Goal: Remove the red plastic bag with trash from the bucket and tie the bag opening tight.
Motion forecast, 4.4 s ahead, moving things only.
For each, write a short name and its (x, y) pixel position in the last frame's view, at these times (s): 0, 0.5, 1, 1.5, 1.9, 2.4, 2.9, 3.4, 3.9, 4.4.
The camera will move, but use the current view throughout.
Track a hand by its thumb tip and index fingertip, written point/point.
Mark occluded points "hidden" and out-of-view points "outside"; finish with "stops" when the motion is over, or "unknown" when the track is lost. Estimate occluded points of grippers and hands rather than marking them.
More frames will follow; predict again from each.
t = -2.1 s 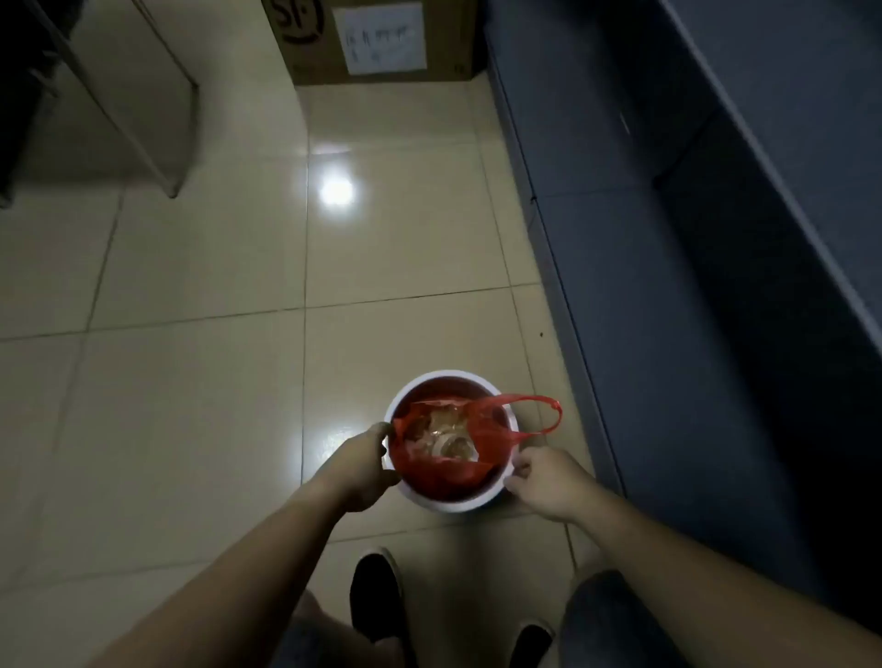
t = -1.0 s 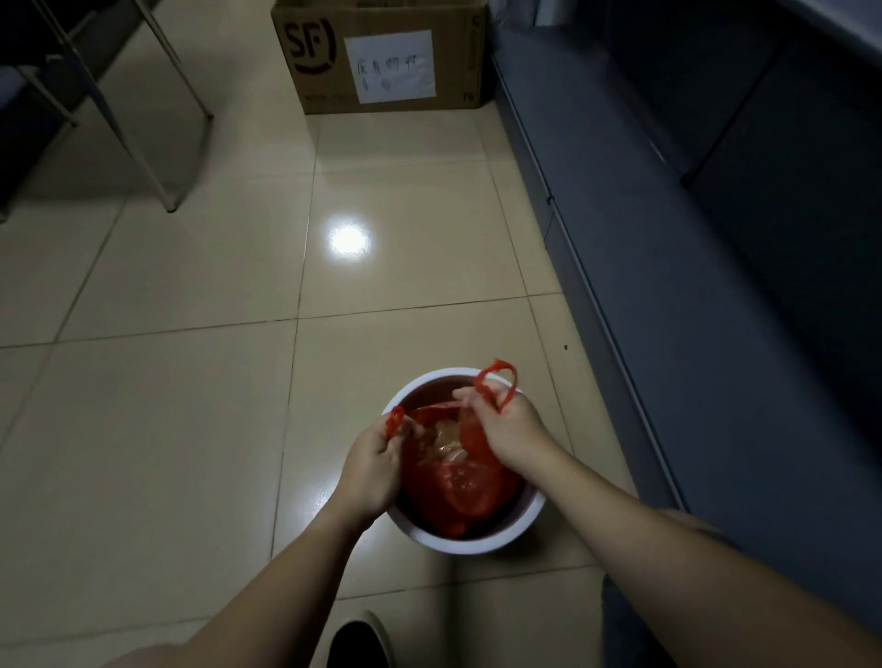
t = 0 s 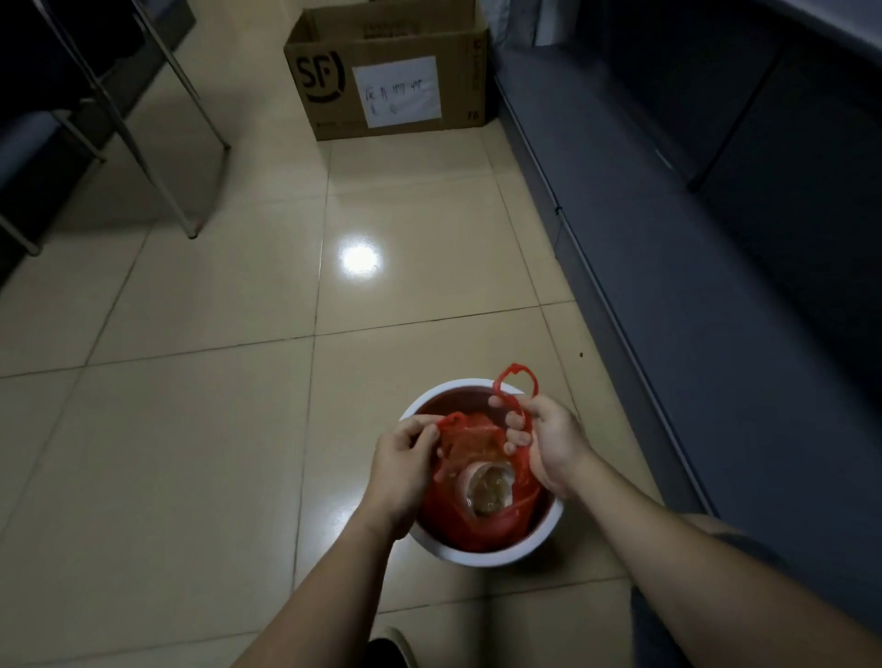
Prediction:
red plastic bag filled with trash: (478, 485) (472, 500) (469, 497) (466, 495) (467, 496) (463, 493) (459, 496) (475, 477) (477, 475) (463, 497)
left hand: (437, 426)/(455, 422) (470, 436)/(463, 419) (451, 425)/(450, 449) (459, 440)/(453, 446) (453, 439)/(464, 437) (449, 435)/(458, 457) (449, 429)/(464, 441) (416, 432)/(427, 438) (382, 430)/(393, 438) (423, 422)/(433, 429)
right hand: (517, 402)/(494, 406) (458, 451)/(452, 457) (461, 440)/(453, 427) (481, 440)/(461, 429) (477, 436)/(461, 444) (477, 447)/(464, 430) (472, 443)/(457, 437) (530, 436)/(524, 440) (546, 435)/(537, 442) (432, 447)/(429, 449)

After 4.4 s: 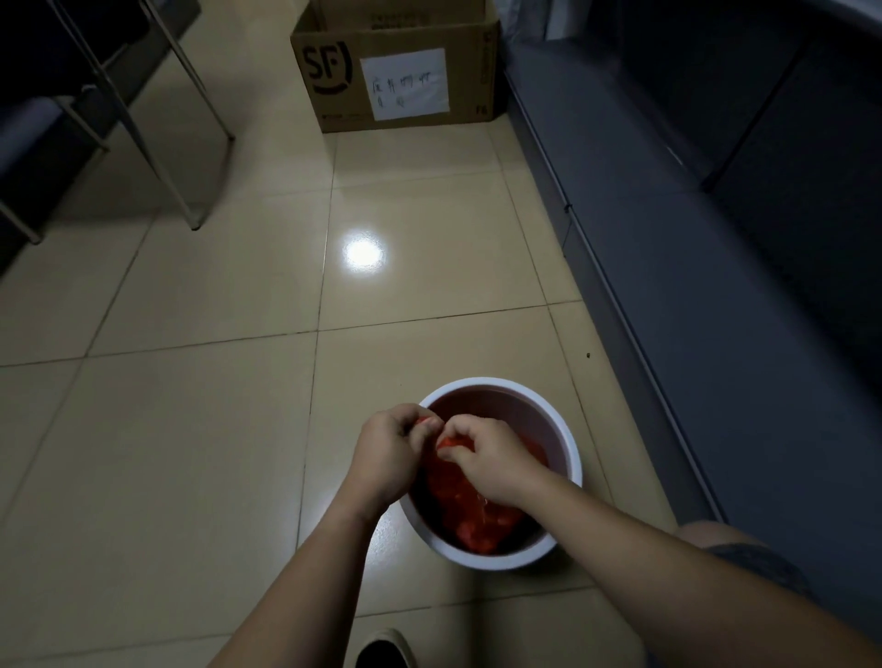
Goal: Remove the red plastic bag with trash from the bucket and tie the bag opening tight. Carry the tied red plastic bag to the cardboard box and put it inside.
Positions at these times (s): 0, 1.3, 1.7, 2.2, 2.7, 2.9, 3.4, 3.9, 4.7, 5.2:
red plastic bag filled with trash: (471, 501) (457, 392) hidden hidden outside outside outside outside outside (394, 48)
left hand: (432, 423)/(441, 431) (426, 487)/(396, 344) unknown
right hand: (440, 450)/(438, 452) (469, 270)/(447, 268) unknown

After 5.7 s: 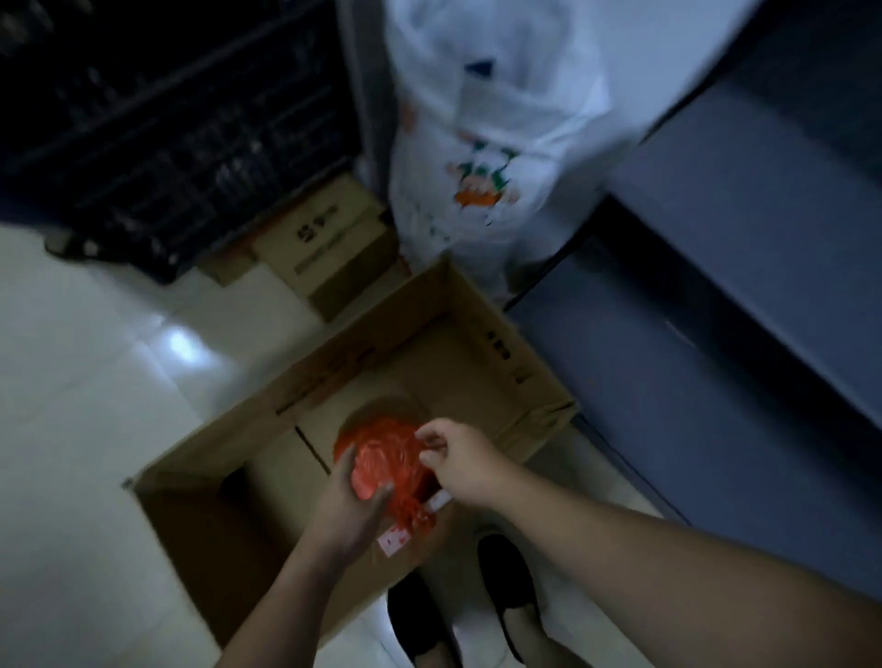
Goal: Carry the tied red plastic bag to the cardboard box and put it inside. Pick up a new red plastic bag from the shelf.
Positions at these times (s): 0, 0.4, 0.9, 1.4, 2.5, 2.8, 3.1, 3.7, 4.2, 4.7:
left hand: (396, 482)/(356, 440) outside unknown

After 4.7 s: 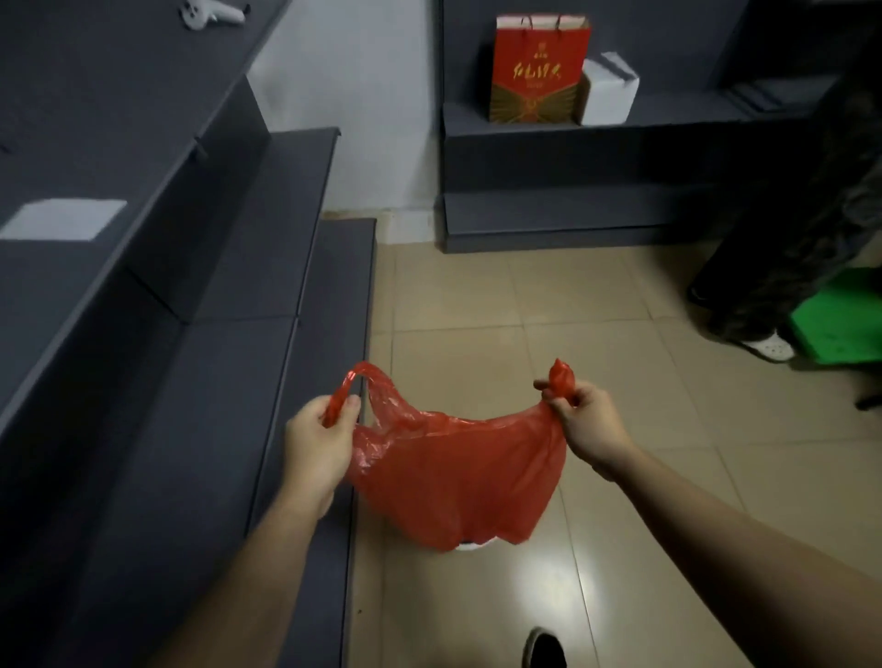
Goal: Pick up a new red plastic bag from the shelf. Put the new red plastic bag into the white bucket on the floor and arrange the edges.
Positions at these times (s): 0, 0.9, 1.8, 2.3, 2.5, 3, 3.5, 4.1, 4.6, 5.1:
empty red plastic bag: (458, 471) (459, 479) (470, 498) (461, 507) (461, 510) (467, 514) (464, 509) (461, 512) (459, 505) (460, 521)
left hand: (349, 394)/(358, 410) (415, 445)/(426, 448) (427, 472)/(439, 475) (424, 491)/(424, 488) (428, 497)/(422, 487) (456, 510)/(458, 490) (443, 520)/(439, 498) (433, 520)/(433, 519) (429, 521)/(436, 515) (425, 544)/(433, 539)
right hand: (549, 392)/(533, 391) (503, 434)/(493, 434) (505, 468)/(497, 469) (490, 485)/(491, 476) (492, 489)/(496, 468) (477, 508)/(471, 479) (496, 511)/(486, 493) (500, 528)/(498, 522) (506, 508)/(498, 506) (505, 539)/(501, 534)

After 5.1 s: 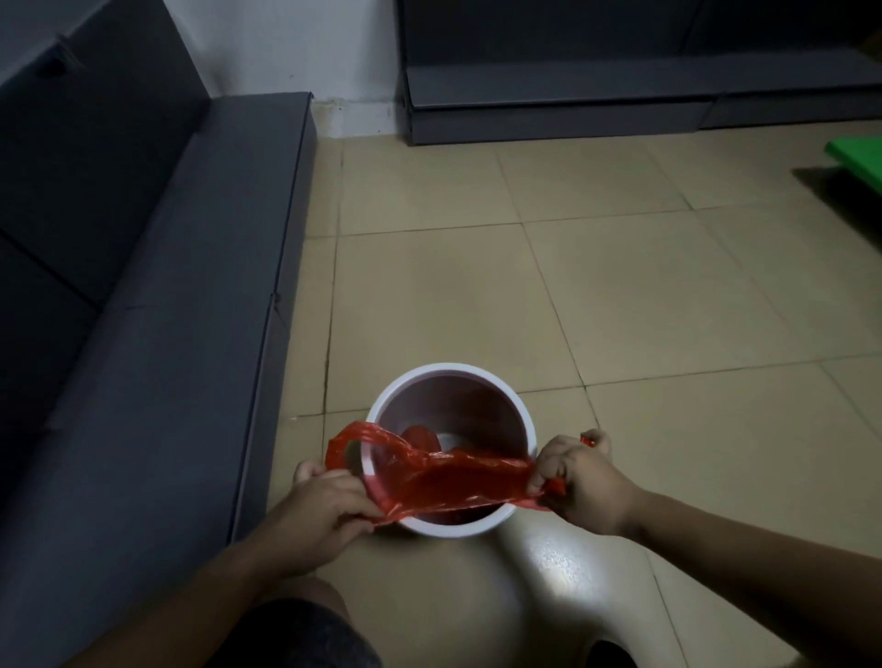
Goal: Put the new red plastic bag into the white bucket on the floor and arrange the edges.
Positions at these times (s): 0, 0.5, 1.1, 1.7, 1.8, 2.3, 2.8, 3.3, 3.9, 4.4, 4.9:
empty red plastic bag: (444, 478) (446, 494) (439, 473) (446, 471) (446, 471) (446, 469) (448, 437) (443, 404) (441, 398) (437, 400) (437, 426)
left hand: (370, 525)/(387, 513) (367, 564)/(380, 558) (362, 529)/(370, 491) (407, 483)/(407, 437) (406, 474)/(398, 459) (391, 430)/(384, 433) (377, 400)/(375, 398) (367, 364)/(363, 376) (368, 385)/(357, 373) (374, 451)/(373, 438) (373, 501)/(372, 495)
right hand: (539, 502)/(530, 492) (534, 514)/(525, 511) (541, 478)/(529, 453) (509, 464)/(512, 440) (513, 459)/(516, 446) (512, 452)/(517, 442) (514, 393)/(515, 391) (494, 347)/(500, 355) (498, 363)/(502, 347) (518, 417)/(516, 410) (526, 467)/(521, 463)

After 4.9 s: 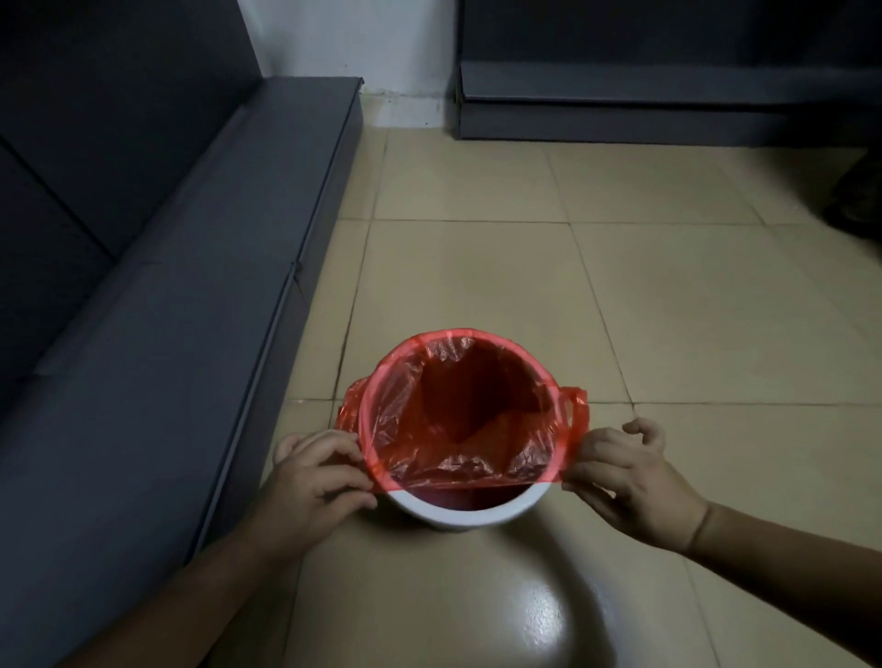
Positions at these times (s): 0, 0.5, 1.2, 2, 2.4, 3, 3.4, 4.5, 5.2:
empty red plastic bag: (462, 416) (462, 430) (464, 432) stops
left hand: (374, 498)/(373, 491) (371, 529)/(366, 517) (367, 511)/(364, 506) (380, 462)/(376, 471) (361, 471)/(365, 476) (383, 482)/(385, 503) (379, 493)/(383, 504) (350, 399)/(340, 397) (369, 394)/(371, 396)
right hand: (570, 481)/(563, 475) (563, 509)/(562, 503) (564, 484)/(563, 483) (559, 468)/(568, 473) (558, 491)/(569, 487) (542, 486)/(556, 508) (540, 497)/(556, 520) (567, 394)/(573, 410) (558, 391)/(550, 399)

